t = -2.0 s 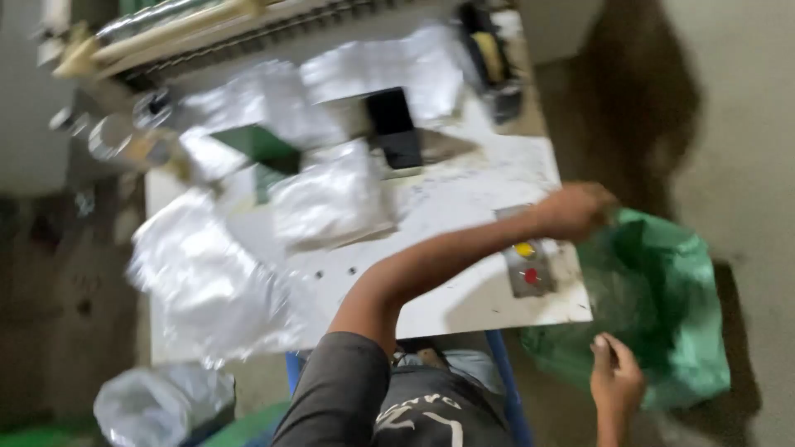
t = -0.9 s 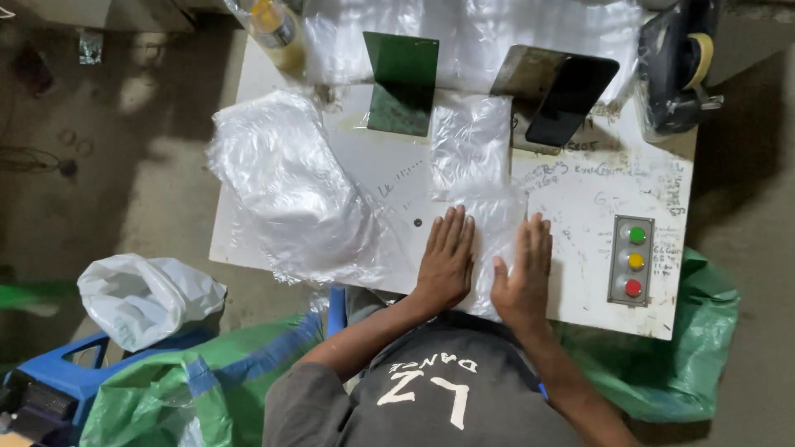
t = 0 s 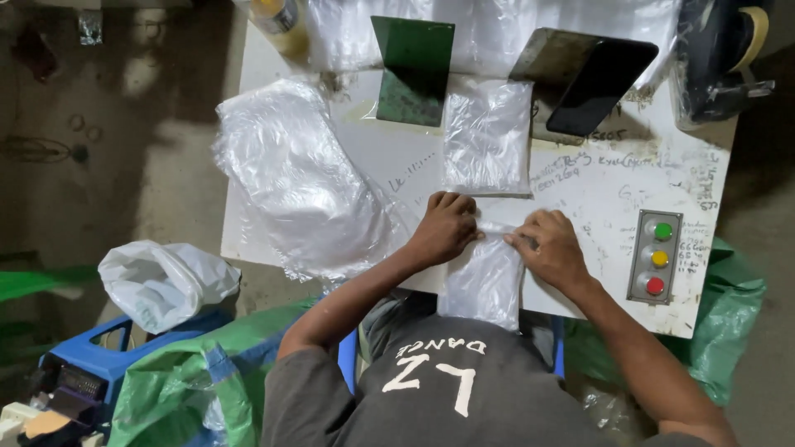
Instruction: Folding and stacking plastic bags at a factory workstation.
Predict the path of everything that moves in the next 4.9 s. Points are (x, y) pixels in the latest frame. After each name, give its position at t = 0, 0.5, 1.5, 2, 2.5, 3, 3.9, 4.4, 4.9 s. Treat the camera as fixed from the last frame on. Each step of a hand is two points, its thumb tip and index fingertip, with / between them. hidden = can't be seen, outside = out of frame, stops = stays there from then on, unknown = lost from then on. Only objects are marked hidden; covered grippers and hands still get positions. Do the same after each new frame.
folded packet of clear bags: (482, 276) (482, 250) (488, 236) (510, 262) (476, 204) outside hidden hidden hidden
folded packet of clear bags: (487, 137) (487, 137) (487, 137) (487, 137) (474, 219) outside hidden hidden hidden
stack of clear plastic bags: (385, 27) (385, 27) (385, 27) (385, 27) (385, 27) (385, 27) (385, 27) (393, 8) outside
stack of clear plastic bags: (578, 27) (578, 27) (578, 27) (578, 27) (578, 27) (578, 27) (578, 27) (561, 15) (677, 63)
left hand: (482, 236)/(471, 230) (475, 240)/(471, 235) (514, 267)/(518, 258) (510, 252)/(509, 248) (476, 197)/(456, 183) (525, 236)/(520, 232) (300, 80)/(319, 105) outside/(351, 28) (323, 41)/(268, 48)
right hand: (506, 239)/(519, 238) (707, 135)/(698, 142) (637, 198)/(639, 198) (510, 269)/(517, 240) (476, 227)/(501, 207) outside (657, 134)/(656, 151) (587, 45)/(636, 17) (696, 130)/(699, 123)

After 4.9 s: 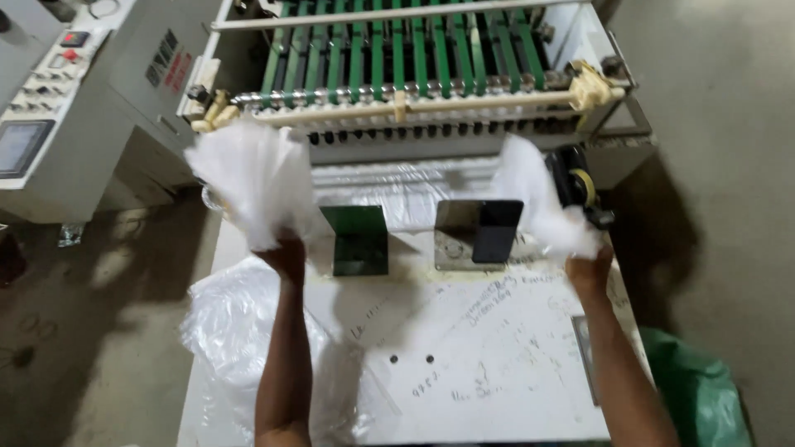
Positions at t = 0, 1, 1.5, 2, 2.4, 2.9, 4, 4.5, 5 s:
stack of clear plastic bags: (255, 180) (406, 348) (450, 290) (436, 343) (421, 347) (425, 352) (498, 349) (493, 337) (470, 337)
stack of clear plastic bags: (544, 199) (538, 298) stops
left hand: (287, 218)/(243, 229) (389, 376)/(394, 355) (418, 361)/(407, 332) (380, 355)/(388, 344) (374, 322)/(361, 310) (397, 368)/(391, 350) (374, 332)/(415, 329) (408, 341)/(405, 344) (415, 351)/(410, 337)
right hand: (576, 240)/(577, 234) (607, 341)/(593, 324) (472, 330)/(471, 316) (473, 390)/(498, 341) (428, 382)/(414, 338) (444, 377)/(441, 360) (509, 369)/(509, 349) (510, 388)/(505, 346) (457, 364)/(445, 336)

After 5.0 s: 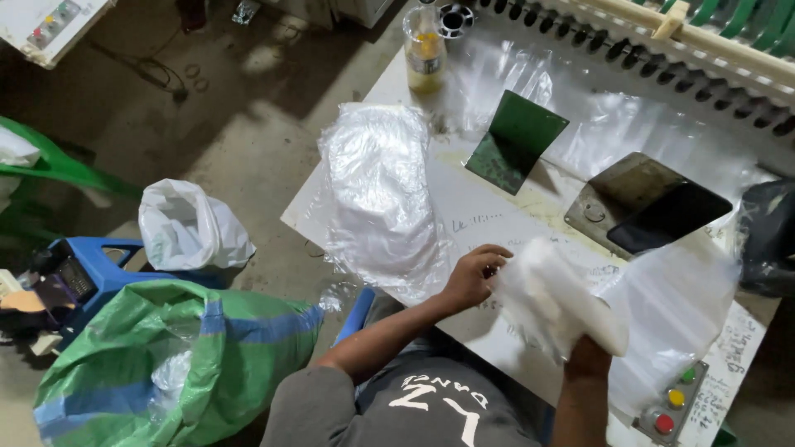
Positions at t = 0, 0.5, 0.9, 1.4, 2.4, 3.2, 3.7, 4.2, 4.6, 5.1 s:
stack of clear plastic bags: (559, 302) (560, 271) (549, 263) (499, 251) (530, 259) (530, 259) (530, 259) (530, 259) (530, 259) (502, 270)
stack of clear plastic bags: (671, 310) (671, 310) (671, 310) (671, 310) (663, 356) outside (591, 400) (554, 293) (511, 251) (521, 245)
left hand: (502, 280)/(505, 266) (524, 288)/(523, 287) (541, 359)/(539, 354) (511, 252)/(515, 225) (649, 334)/(633, 318) (555, 360)/(533, 370) (513, 295)/(530, 334) (490, 264)/(495, 253) (496, 240)/(510, 207) (498, 239)/(481, 197)
right hand: (531, 315)/(538, 286) (546, 301)/(561, 284) (569, 285)/(553, 276) (527, 268)/(531, 251) (682, 346)/(687, 337) (578, 426)/(512, 394) (577, 395)/(565, 378) (526, 309)/(531, 289) (496, 259)/(518, 234) (524, 261)/(548, 257)

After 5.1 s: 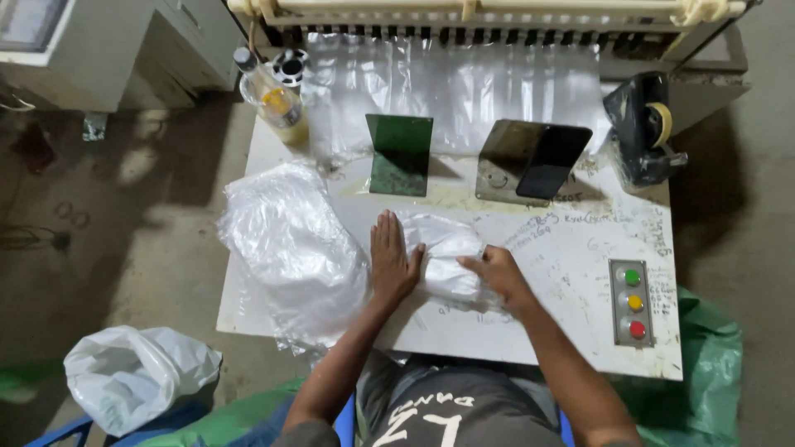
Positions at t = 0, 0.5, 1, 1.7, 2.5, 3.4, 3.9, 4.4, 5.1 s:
stack of clear plastic bags: (445, 273) (455, 306) (476, 335) (536, 320) (517, 280) (472, 267) (505, 285) (499, 272) (494, 329)
stack of clear plastic bags: (441, 252) (448, 273) (481, 307) hidden hidden hidden hidden hidden hidden
left hand: (427, 247)/(395, 217) (424, 286)/(413, 268) (355, 288)/(352, 291) (466, 282)/(468, 279) (458, 284)/(456, 285) (522, 339)/(523, 330) (509, 339)/(514, 309) (488, 282)/(493, 253) (488, 289)/(487, 273)
right hand: (458, 256)/(479, 241) (466, 304)/(460, 289) (482, 342)/(478, 303) (554, 348)/(549, 323) (507, 329)/(512, 294) (510, 275)/(511, 271) (570, 261)/(572, 245) (487, 268)/(511, 233) (517, 289)/(515, 280)

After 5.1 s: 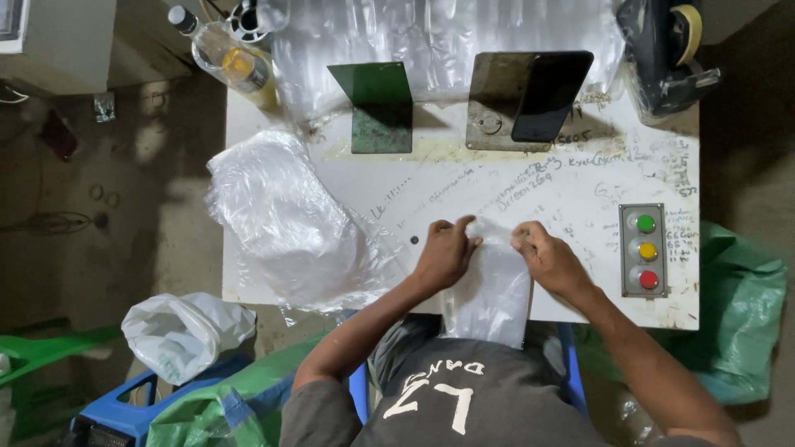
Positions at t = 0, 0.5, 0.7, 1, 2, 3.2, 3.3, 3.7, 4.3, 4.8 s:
stack of clear plastic bags: (488, 288) (481, 296) (461, 272) (435, 214) (507, 270) hidden hidden hidden hidden hidden
large pile of crinkled clear bags: (288, 221) (288, 221) (288, 221) (288, 221) (288, 221) (288, 221) (285, 227) (289, 225) (275, 231) (275, 231)
left hand: (481, 247)/(479, 230) (478, 263)/(471, 261) (453, 254)/(447, 251) (441, 248)/(436, 237) (508, 268)/(507, 267) (384, 284)/(367, 272) (298, 297)/(277, 290) (289, 268)/(242, 263) (325, 183)/(321, 175) (311, 128)/(308, 150)
right hand: (509, 246)/(509, 235) (497, 268)/(506, 269) (651, 144)/(647, 139) (707, 62)/(687, 78) (507, 286)/(517, 233) (489, 238)/(499, 216) (425, 253)/(428, 229) (334, 272)/(352, 231) (544, 181)/(546, 175) (657, 107)/(742, 105)

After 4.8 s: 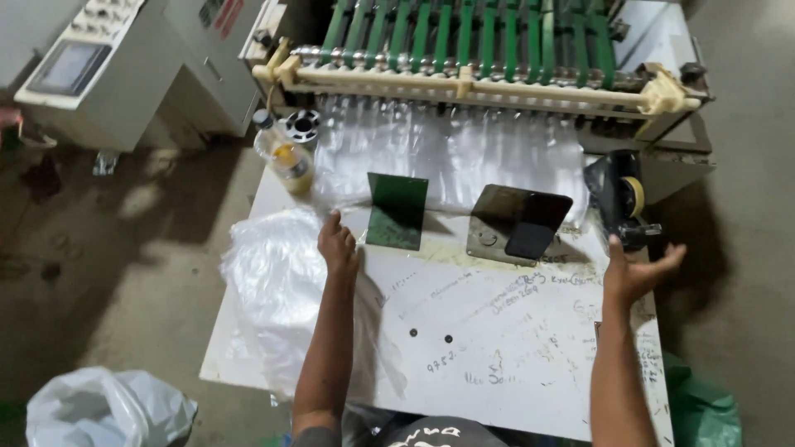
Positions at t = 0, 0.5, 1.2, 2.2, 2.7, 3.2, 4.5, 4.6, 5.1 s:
stack of clear plastic bags: (383, 149) (383, 149) (383, 149) (379, 158) (374, 157) (334, 180) (455, 348) (457, 311) (446, 308)
stack of clear plastic bags: (515, 159) (515, 159) (515, 159) (517, 164) (505, 172) (602, 276) (589, 296) stops
left hand: (338, 211)/(331, 229) (329, 189)/(328, 190) (327, 169)/(340, 172) (309, 161)/(332, 177) (360, 160)/(348, 173) (323, 217)/(339, 211) (422, 333)/(428, 319) (425, 342)/(426, 331) (415, 301)/(388, 285)
right hand: (615, 237)/(675, 244) (613, 204)/(663, 211) (578, 249)/(576, 244) (582, 150)/(579, 165) (537, 192)/(554, 184) (594, 326)/(585, 297) (485, 369)/(483, 341) (492, 361)/(503, 331) (464, 356)/(457, 318)

